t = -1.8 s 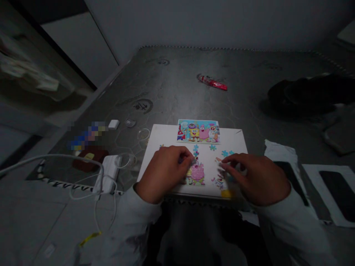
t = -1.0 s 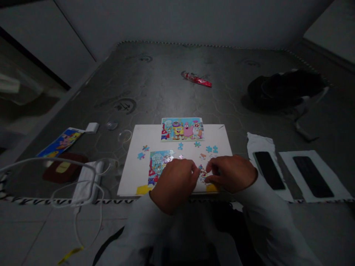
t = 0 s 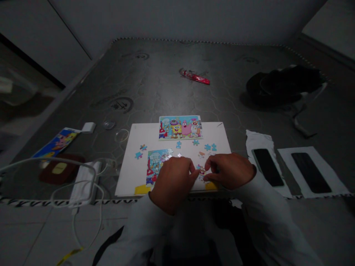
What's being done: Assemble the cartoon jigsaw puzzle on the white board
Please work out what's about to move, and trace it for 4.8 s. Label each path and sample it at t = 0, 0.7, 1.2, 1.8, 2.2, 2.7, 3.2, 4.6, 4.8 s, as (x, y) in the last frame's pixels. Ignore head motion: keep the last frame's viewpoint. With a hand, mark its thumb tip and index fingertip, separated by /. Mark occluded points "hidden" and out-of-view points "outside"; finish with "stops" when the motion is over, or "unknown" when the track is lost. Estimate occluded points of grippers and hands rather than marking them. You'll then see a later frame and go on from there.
blue and red puzzle piece: (200, 169) (201, 170) (199, 164) (197, 159) (196, 157) (195, 154) (193, 154) stops
white cartoon-face puzzle section: (202, 176) (203, 176) (201, 169) (199, 163) (198, 162) (197, 158) (195, 158) stops
left hand: (198, 171)/(192, 173) (200, 168)/(198, 168) (173, 164)/(172, 154) (178, 182)/(177, 158) (176, 185)/(177, 162) (176, 183)/(177, 162) (176, 183)/(177, 162) (178, 183)/(177, 162) (178, 180)/(176, 162)
right hand: (207, 176)/(208, 170) (207, 176)/(208, 171) (206, 171)/(208, 166) (202, 168)/(199, 159) (199, 165)/(197, 156) (198, 162)/(197, 153) (196, 162)/(196, 152) (196, 162)/(195, 152) (203, 159)/(203, 150)

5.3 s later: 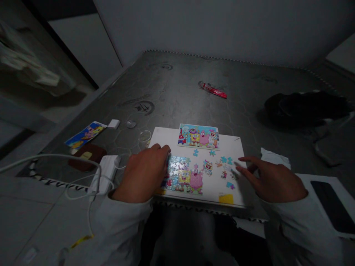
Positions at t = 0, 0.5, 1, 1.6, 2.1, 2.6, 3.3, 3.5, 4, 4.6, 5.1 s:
left hand: (165, 158)/(166, 159) (148, 152)/(154, 150) (156, 155)/(155, 152) (159, 158)/(158, 155) (178, 161)/(182, 157) (197, 178)/(213, 169) (196, 178)/(210, 168) (196, 178)/(210, 169) (194, 175)/(210, 165) (190, 172)/(205, 161) (190, 172)/(205, 161)
right hand: (238, 168)/(239, 161) (236, 171)/(236, 165) (235, 174)/(234, 170) (225, 178)/(225, 172) (233, 179)/(232, 173) (239, 179)/(239, 174) (236, 177)/(236, 177) (236, 177)/(236, 177) (235, 179)/(237, 180) (230, 179)/(232, 174) (221, 172)/(226, 167)

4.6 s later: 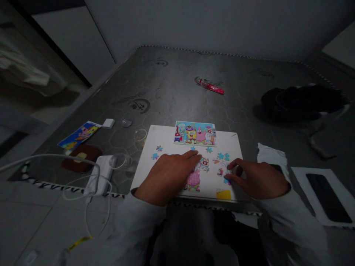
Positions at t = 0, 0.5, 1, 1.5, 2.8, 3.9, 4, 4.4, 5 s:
left hand: (187, 169)/(202, 158) (186, 169)/(202, 158) (184, 169)/(198, 157) (180, 169)/(191, 160) (156, 151)/(161, 147) (168, 158)/(167, 158) (170, 158)/(168, 158) (172, 159)/(170, 159) (175, 159)/(173, 159)
right hand: (228, 174)/(229, 170) (218, 168)/(223, 163) (217, 165)/(218, 163) (217, 165)/(216, 162) (231, 163)/(230, 157) (232, 179)/(230, 178) (232, 179)/(231, 180) (228, 180)/(228, 180) (226, 181)/(224, 180)

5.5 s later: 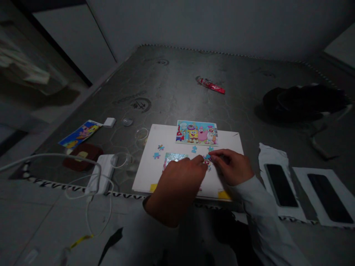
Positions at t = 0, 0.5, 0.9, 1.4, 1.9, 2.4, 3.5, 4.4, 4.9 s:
pale multicolored puzzle piece: hidden hidden hidden hidden (224, 160) (213, 159) (211, 161) (210, 158) (215, 154)
left hand: (197, 173)/(202, 171) (200, 175)/(206, 171) (200, 174)/(205, 172) (200, 174)/(204, 174) (196, 172)/(203, 171) (201, 176)/(211, 171) (204, 176)/(212, 173) (208, 176)/(215, 170) (205, 177)/(211, 176)
right hand: (213, 156)/(210, 154) (209, 152)/(205, 152) (207, 154)/(203, 152) (226, 153)/(223, 150) (229, 156)/(225, 155) (213, 159)/(212, 157) (214, 156)/(209, 156) (210, 155)/(209, 155) (218, 152)/(217, 153)

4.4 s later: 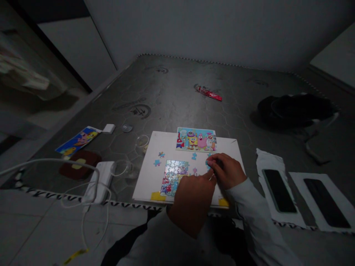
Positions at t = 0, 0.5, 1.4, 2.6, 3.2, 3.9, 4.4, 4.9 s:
left hand: (208, 184)/(215, 177) (206, 185)/(211, 183) stops
right hand: (210, 161)/(208, 162) (217, 158)/(216, 159) (214, 161)/(214, 160) (214, 161)/(213, 162) (214, 161)/(214, 161) (213, 162)/(213, 161) (212, 164)/(212, 163) (210, 164)/(210, 163)

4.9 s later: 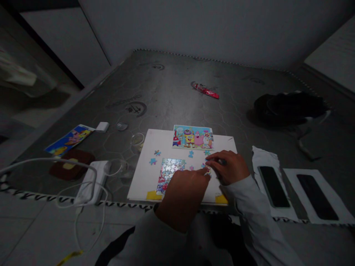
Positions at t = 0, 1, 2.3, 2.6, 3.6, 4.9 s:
pale multicolored puzzle piece: (207, 163) (219, 170) (216, 177) (214, 181) (215, 172) (216, 170)
left hand: (202, 181)/(206, 180) (200, 180)/(202, 181) (164, 174)/(174, 167) (166, 173)/(174, 169) (158, 155)/(153, 154) (161, 155)/(161, 152)
right hand: (207, 162)/(207, 160) (233, 159)/(234, 157) (218, 180)/(217, 177) (217, 182)/(214, 182) (217, 172)/(218, 173) (221, 170)/(221, 172)

